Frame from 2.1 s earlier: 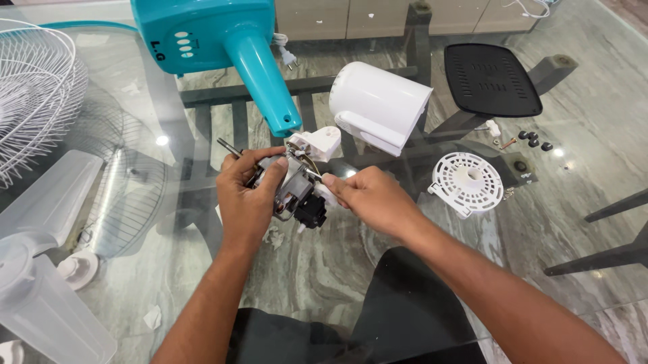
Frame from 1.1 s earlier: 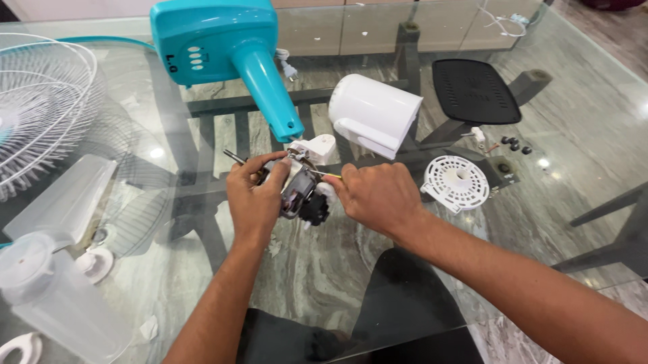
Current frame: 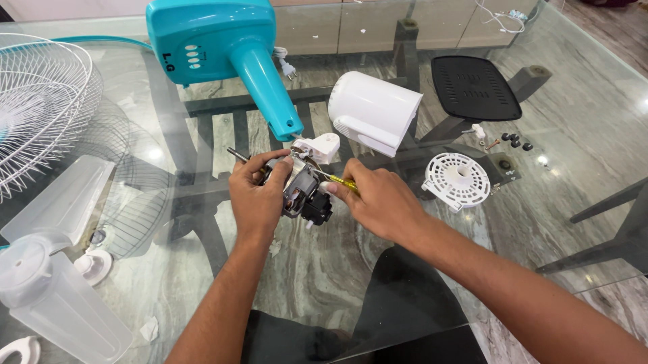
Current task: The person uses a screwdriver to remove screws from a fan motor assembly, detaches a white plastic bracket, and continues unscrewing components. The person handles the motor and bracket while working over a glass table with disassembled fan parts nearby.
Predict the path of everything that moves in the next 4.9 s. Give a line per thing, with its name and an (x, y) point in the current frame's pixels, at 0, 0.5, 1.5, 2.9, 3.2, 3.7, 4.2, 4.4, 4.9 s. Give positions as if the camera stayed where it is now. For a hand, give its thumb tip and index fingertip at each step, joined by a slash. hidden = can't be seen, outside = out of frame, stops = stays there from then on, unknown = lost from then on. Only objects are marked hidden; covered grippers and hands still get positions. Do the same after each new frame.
yellow-handled screwdriver: (340, 181) (337, 176) (334, 173) (343, 175) (369, 147) (375, 150) (366, 148) (366, 148) (373, 147)
metal fan motor assembly: (297, 186) (297, 185) (298, 184) (299, 183) (293, 184) (292, 178) (319, 179) (322, 183) (303, 171)
white plastic pivot bracket: (320, 148) (320, 146) (320, 145) (321, 144) (320, 143) (331, 142) (337, 149) stops
teal fan base with neck: (231, 56) (231, 56) (231, 56) (231, 56) (231, 56) (248, 50) (264, 52) stops
left hand: (288, 160)/(287, 152) (287, 160)/(286, 153) (290, 159)/(289, 152) (288, 159)/(287, 150) (283, 163)/(284, 153) (310, 181)/(293, 169) (333, 191)/(331, 183) (339, 192)/(335, 180) (327, 183)/(282, 141)
right hand: (327, 187)/(349, 188) (326, 187)/(339, 176) (331, 182)/(339, 167) (327, 177)/(345, 184) (339, 158)/(366, 166) (350, 146)/(343, 146) (346, 157)/(339, 147) (346, 160)/(344, 149) (349, 151)/(354, 149)

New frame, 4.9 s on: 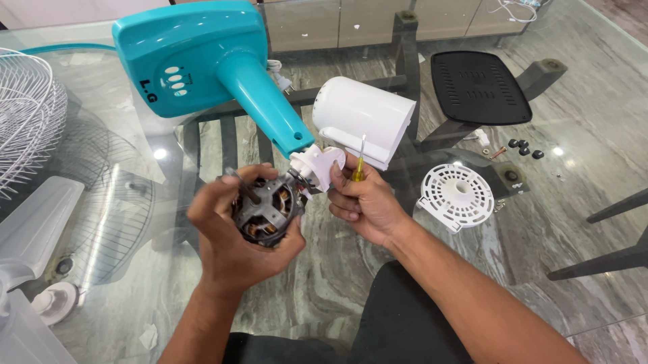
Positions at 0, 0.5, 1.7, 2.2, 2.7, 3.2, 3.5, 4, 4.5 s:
yellow-handled screwdriver: (359, 167) (361, 172) (364, 175) (366, 172) (366, 178) (369, 176) (368, 176) (363, 180) (332, 212)
metal fan motor assembly: (267, 208) (256, 207) (258, 213) (259, 213) (258, 214) (260, 215) (262, 217) (260, 216) (256, 215)
white plastic pivot bracket: (320, 165) (318, 169) (308, 171) (309, 171) (307, 174) (308, 172) (308, 170) (304, 170) (302, 165)
left hand: (301, 216)/(235, 179) (280, 213)/(218, 155) (248, 198)/(247, 163) (251, 193)/(244, 175) (249, 192)/(242, 176) (255, 193)/(244, 178) (259, 195)/(245, 180) (251, 192)/(243, 179) (246, 189)/(237, 176)
right hand: (332, 172)/(337, 169) (327, 179)/(323, 166) (320, 184)/(320, 163) (323, 178)/(319, 153) (321, 197)/(318, 157) (318, 190)/(321, 153) (314, 184)/(322, 149) (321, 189)/(325, 154) (292, 242)/(294, 222)

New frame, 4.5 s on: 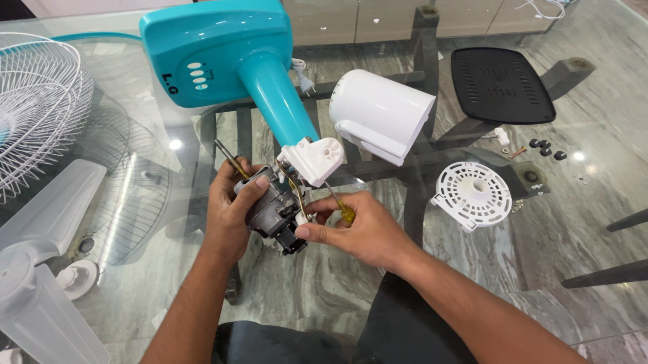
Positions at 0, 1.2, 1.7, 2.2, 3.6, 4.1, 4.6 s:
right hand: (303, 235)/(305, 216) (303, 247)/(313, 204) (301, 238)/(303, 209) (302, 231)/(306, 218) (303, 232)/(308, 216) (298, 224)/(306, 216) (309, 232)/(314, 197)

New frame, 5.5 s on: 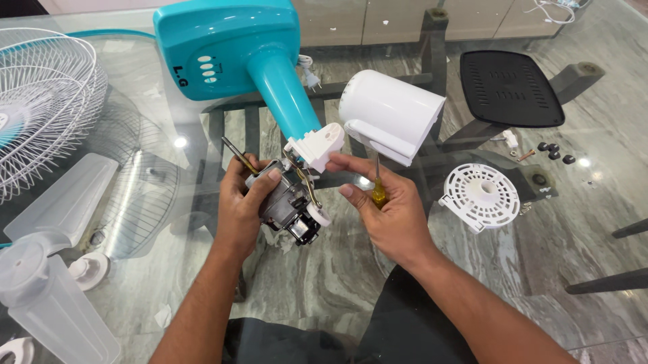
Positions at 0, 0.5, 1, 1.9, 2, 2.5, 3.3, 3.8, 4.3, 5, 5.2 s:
yellow-handled screwdriver: (379, 188) (375, 184) (372, 169) (376, 169) (378, 169) (379, 167) (377, 183) (355, 199) (361, 196) stops
white plastic pivot bracket: (318, 147) (326, 153) (326, 150) (327, 153) (327, 153) (329, 156) (322, 152) stops
right hand: (340, 187)/(333, 158) (342, 176)/(337, 158) (346, 162)/(336, 166) (347, 164)/(340, 163) (344, 164)/(337, 161) (340, 169)/(340, 164) (336, 184)/(342, 183) (312, 227)/(319, 212) (321, 229)/(325, 186) (325, 228)/(326, 186) (322, 224)/(322, 188)

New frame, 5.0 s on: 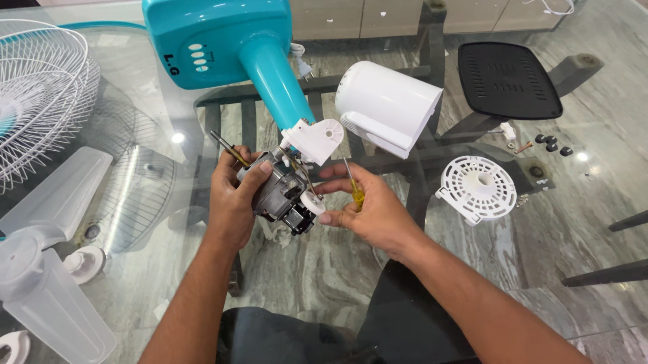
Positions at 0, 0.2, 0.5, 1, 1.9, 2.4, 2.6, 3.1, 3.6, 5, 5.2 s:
yellow-handled screwdriver: (355, 189) (358, 187) (356, 185) (366, 175) (341, 185) (329, 191) (333, 193) (331, 200) (343, 171) (324, 187) (325, 187)
metal fan motor assembly: (276, 189) (277, 190) (278, 186) (281, 187) (275, 180) (275, 180) (275, 183) (276, 181) (266, 173) (281, 186) (281, 184)
white plastic pivot bracket: (315, 140) (316, 142) (318, 139) (318, 138) (301, 121) (301, 125) (308, 132) (310, 129) (304, 124) (319, 138) (319, 137)
teal fan base with neck: (239, 51) (239, 51) (239, 51) (239, 51) (226, 43) (227, 48) (230, 51) stops
left hand: (263, 168)/(250, 159) (265, 164)/(253, 156) (267, 164)/(255, 156) (266, 161)/(254, 158) (273, 161)/(239, 157) (261, 153)/(245, 154) (263, 155)/(251, 153) (267, 165)/(250, 152) (294, 167)/(244, 146) (278, 168)/(257, 157) (278, 168)/(257, 156)
right hand: (321, 221)/(323, 179) (318, 217)/(319, 180) (316, 215)/(322, 180) (337, 180)/(337, 165) (328, 194)/(324, 170) (334, 185)/(336, 202) (341, 189)/(342, 205) (326, 208)/(325, 216) (345, 182)/(337, 186) (329, 185)/(338, 218) (331, 182)/(340, 215)

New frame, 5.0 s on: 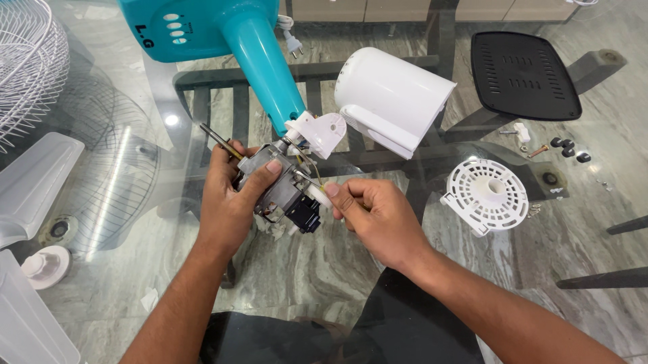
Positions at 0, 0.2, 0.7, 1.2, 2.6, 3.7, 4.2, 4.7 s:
yellow-handled screwdriver: (324, 189) (325, 188) (327, 185) (343, 188) (349, 186) (349, 185) (355, 186) (356, 187)
metal fan motor assembly: (275, 185) (275, 183) (278, 184) (284, 183) (293, 181) (297, 180) stops
left hand: (272, 165)/(250, 151) (272, 165)/(250, 151) (276, 167)/(251, 152) (284, 166)/(257, 153) (294, 166)/(261, 154) (296, 163)/(261, 159) (295, 164)/(261, 159) (299, 168)/(263, 159)
right hand: (329, 187)/(338, 224) (332, 184)/(340, 221) (329, 185)/(345, 221) (330, 185)/(354, 209) (333, 186)/(356, 217) (334, 183)/(365, 202) (334, 184)/(353, 201) (339, 183)/(365, 216)

